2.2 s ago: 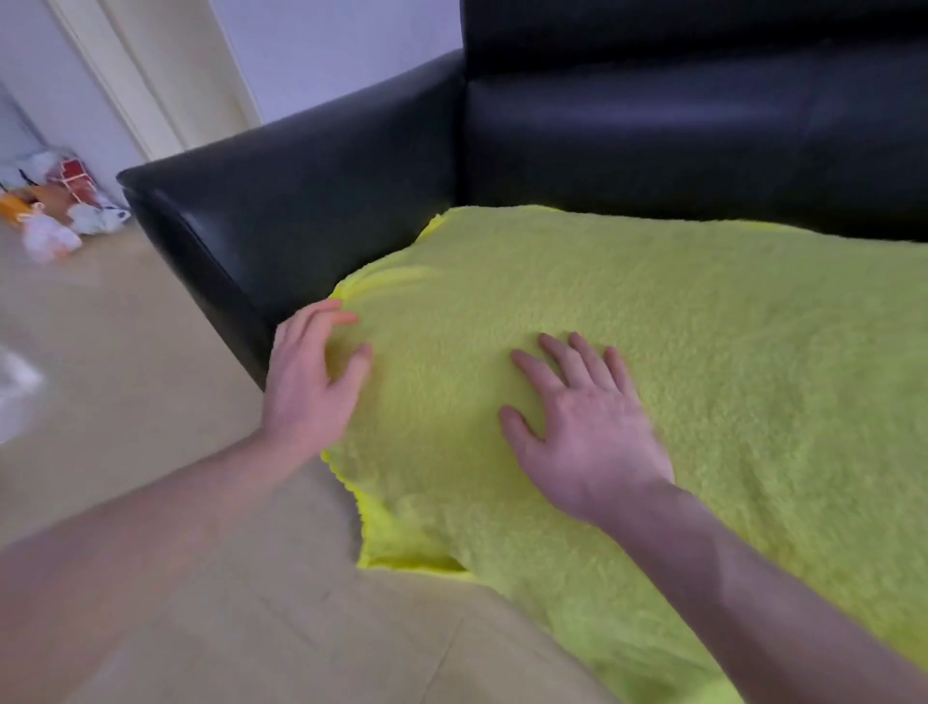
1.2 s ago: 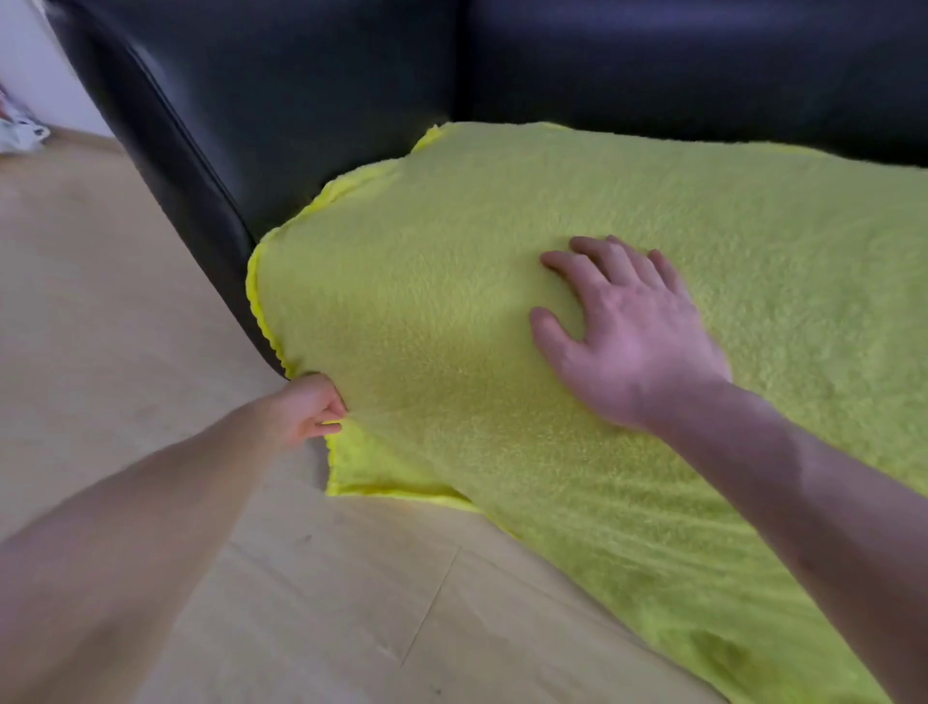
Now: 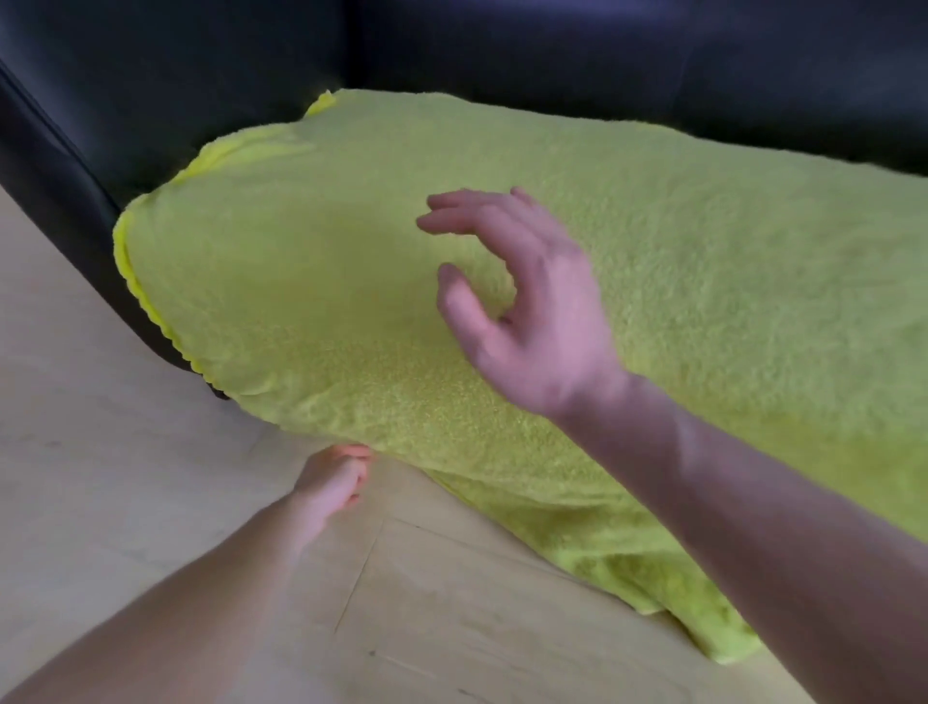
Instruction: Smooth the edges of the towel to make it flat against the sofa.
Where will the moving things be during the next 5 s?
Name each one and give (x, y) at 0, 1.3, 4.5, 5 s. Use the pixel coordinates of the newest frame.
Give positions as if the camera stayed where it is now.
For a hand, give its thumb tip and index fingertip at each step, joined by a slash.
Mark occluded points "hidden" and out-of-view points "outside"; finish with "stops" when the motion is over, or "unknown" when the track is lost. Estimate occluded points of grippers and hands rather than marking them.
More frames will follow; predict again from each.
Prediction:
yellow-green towel: (667, 319) (659, 349) outside outside
left hand: (357, 475)/(368, 456) (521, 522)/(535, 483) outside outside
right hand: (448, 266)/(430, 221) (784, 597)/(782, 583) outside outside

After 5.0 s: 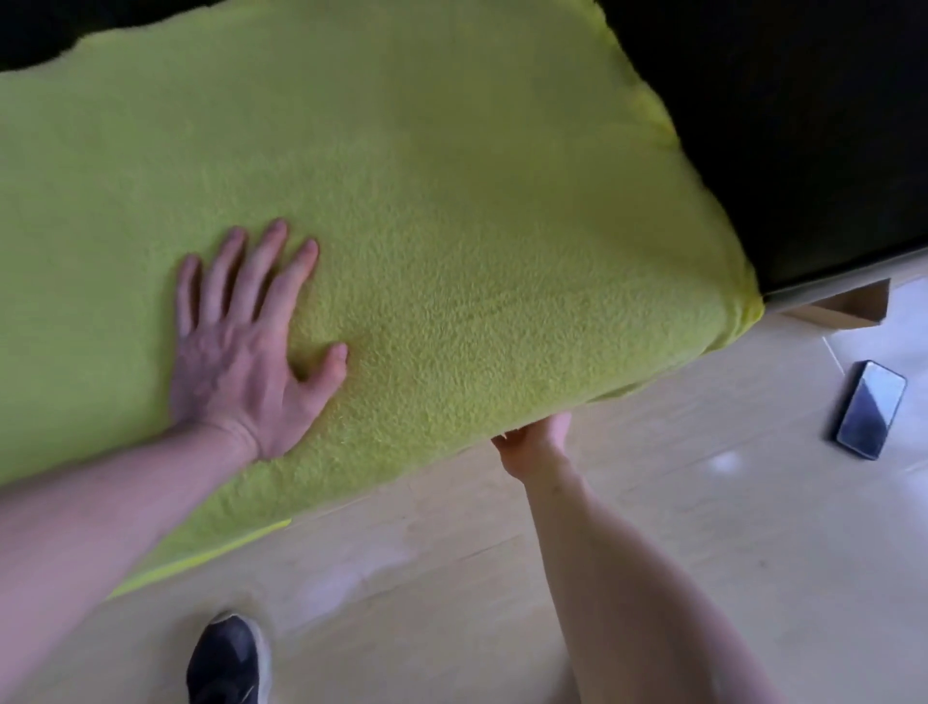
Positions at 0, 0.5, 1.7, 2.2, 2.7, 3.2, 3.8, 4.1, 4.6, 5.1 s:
yellow-green towel: (348, 232) (346, 231) (264, 214) (175, 235) (192, 155) (237, 80) (187, 55) (224, 143) (94, 222) outside
left hand: (341, 338)/(306, 243) (341, 340)/(303, 246) (338, 351)/(307, 257) (344, 358)/(309, 260) (336, 265)/(323, 185) (515, 15)/outside (469, 23)/outside (73, 69)/(27, 42) (47, 87)/outside outside
right hand: (543, 398)/(519, 382) (590, 400)/(565, 403) (609, 231)/(686, 178) (448, 95)/(487, 17) (438, 135)/(480, 66) (446, 164)/(484, 104) (442, 155)/(483, 90) (443, 148)/(483, 84) (440, 126)/(478, 62) (195, 128)/outside

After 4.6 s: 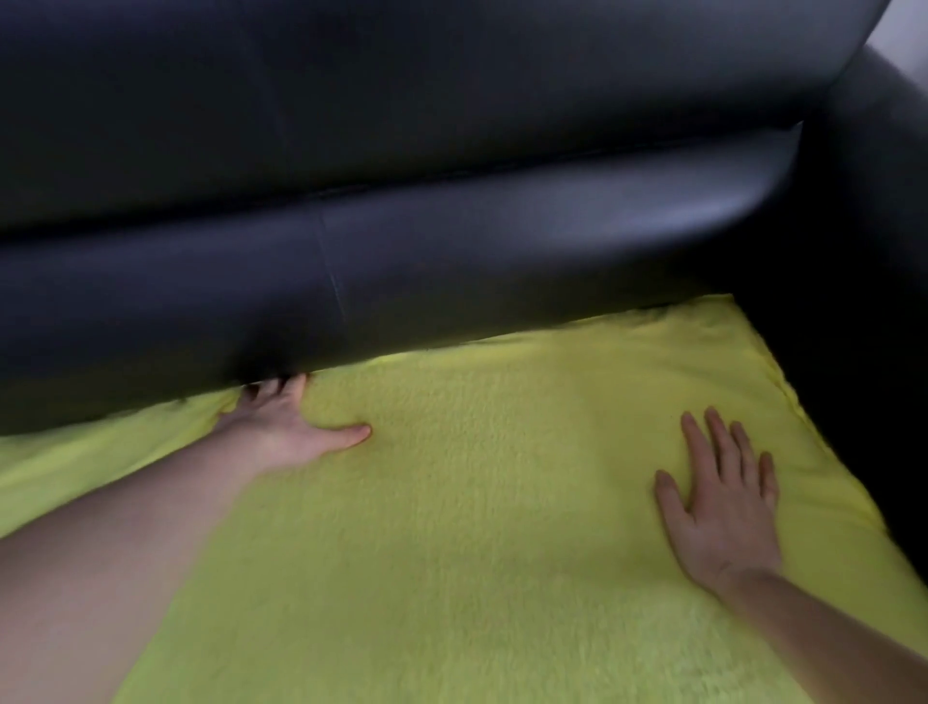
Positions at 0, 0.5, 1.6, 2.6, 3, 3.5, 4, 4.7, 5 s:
yellow-green towel: (377, 523) (228, 600) outside outside outside outside outside outside outside
left hand: (376, 419)/(299, 363) (178, 570)/(152, 471) outside outside outside outside outside outside outside
right hand: (666, 473)/(694, 418) (496, 482)/(528, 391) (36, 613)/(200, 459) outside outside outside outside outside outside

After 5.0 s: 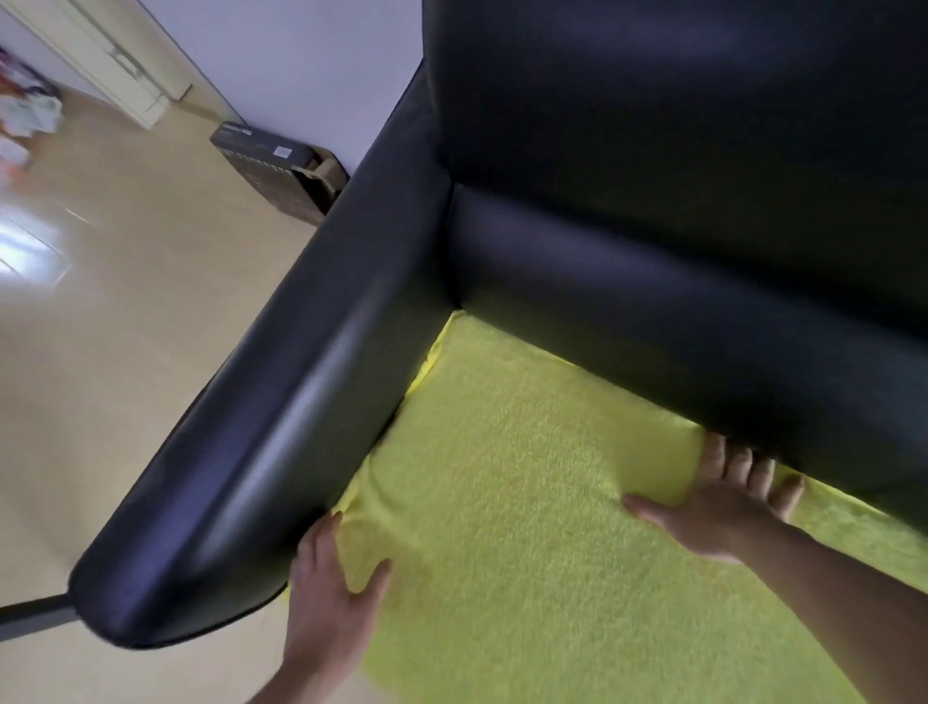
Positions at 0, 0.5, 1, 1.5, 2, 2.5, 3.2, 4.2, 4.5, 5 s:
yellow-green towel: (594, 559) (615, 582) outside outside outside outside outside outside outside outside
left hand: (391, 563)/(338, 521) (383, 560)/(284, 605) (423, 565)/(341, 558) outside outside outside outside outside outside outside
right hand: (621, 489)/(724, 425) (630, 637)/(683, 539) outside/(669, 648) outside outside unknown

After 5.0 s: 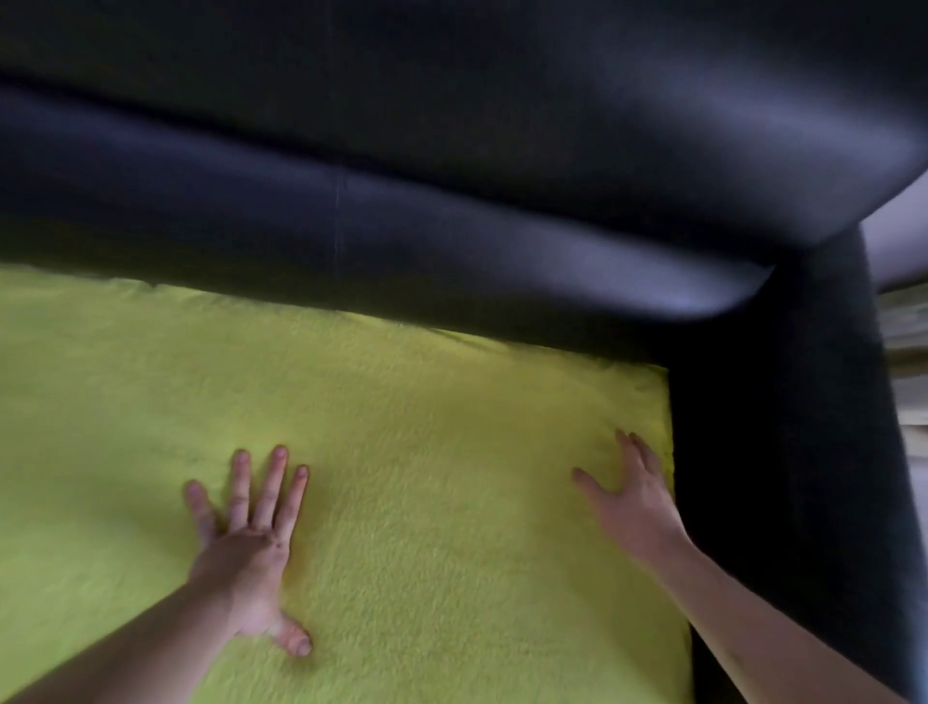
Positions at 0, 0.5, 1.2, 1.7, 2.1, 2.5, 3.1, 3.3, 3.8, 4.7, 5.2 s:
yellow-green towel: (348, 501) (352, 490) (301, 481) (264, 485) (268, 479) (295, 476) (374, 497) (380, 496) (385, 499) (358, 521) (302, 561)
left hand: (319, 651)/(281, 473) (323, 641)/(287, 471) (316, 644)/(285, 468) (311, 641)/(286, 469) (309, 645)/(287, 470) (300, 629)/(283, 463) (341, 650)/(285, 471) (344, 653)/(284, 474) unknown
right hand: (575, 470)/(623, 429) (553, 364)/(595, 347) (392, 358)/(426, 319) (362, 346)/(409, 315) (285, 376)/(320, 317) (336, 372)/(365, 318) (609, 510)/(672, 501) (611, 484)/(675, 492) (609, 424)/(666, 394) (593, 572)/(651, 533) outside/(679, 669)

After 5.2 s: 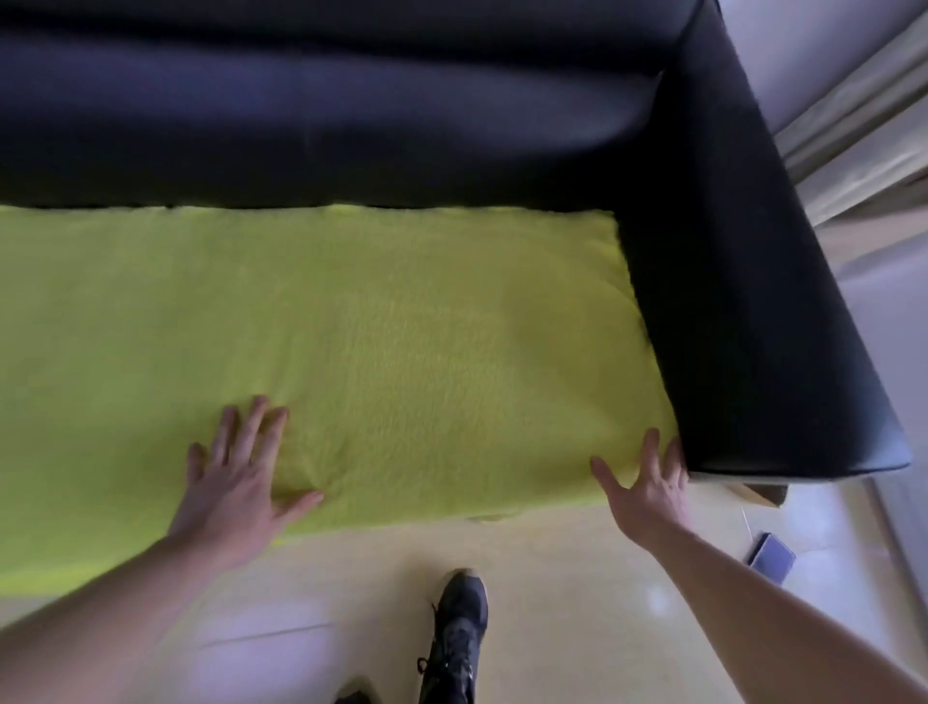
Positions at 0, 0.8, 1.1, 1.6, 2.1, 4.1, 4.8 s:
yellow-green towel: (319, 370) (317, 383) (345, 371) (381, 381) (347, 381) hidden hidden
left hand: (323, 492)/(275, 415) (321, 483)/(307, 499) (336, 486)/(323, 492) (356, 534)/(357, 527) (333, 566)/(330, 533) unknown
right hand: (595, 459)/(656, 428) (615, 483)/(582, 496) (617, 491)/(580, 496) (548, 478)/(539, 459) (551, 515)/(535, 511) outside outside

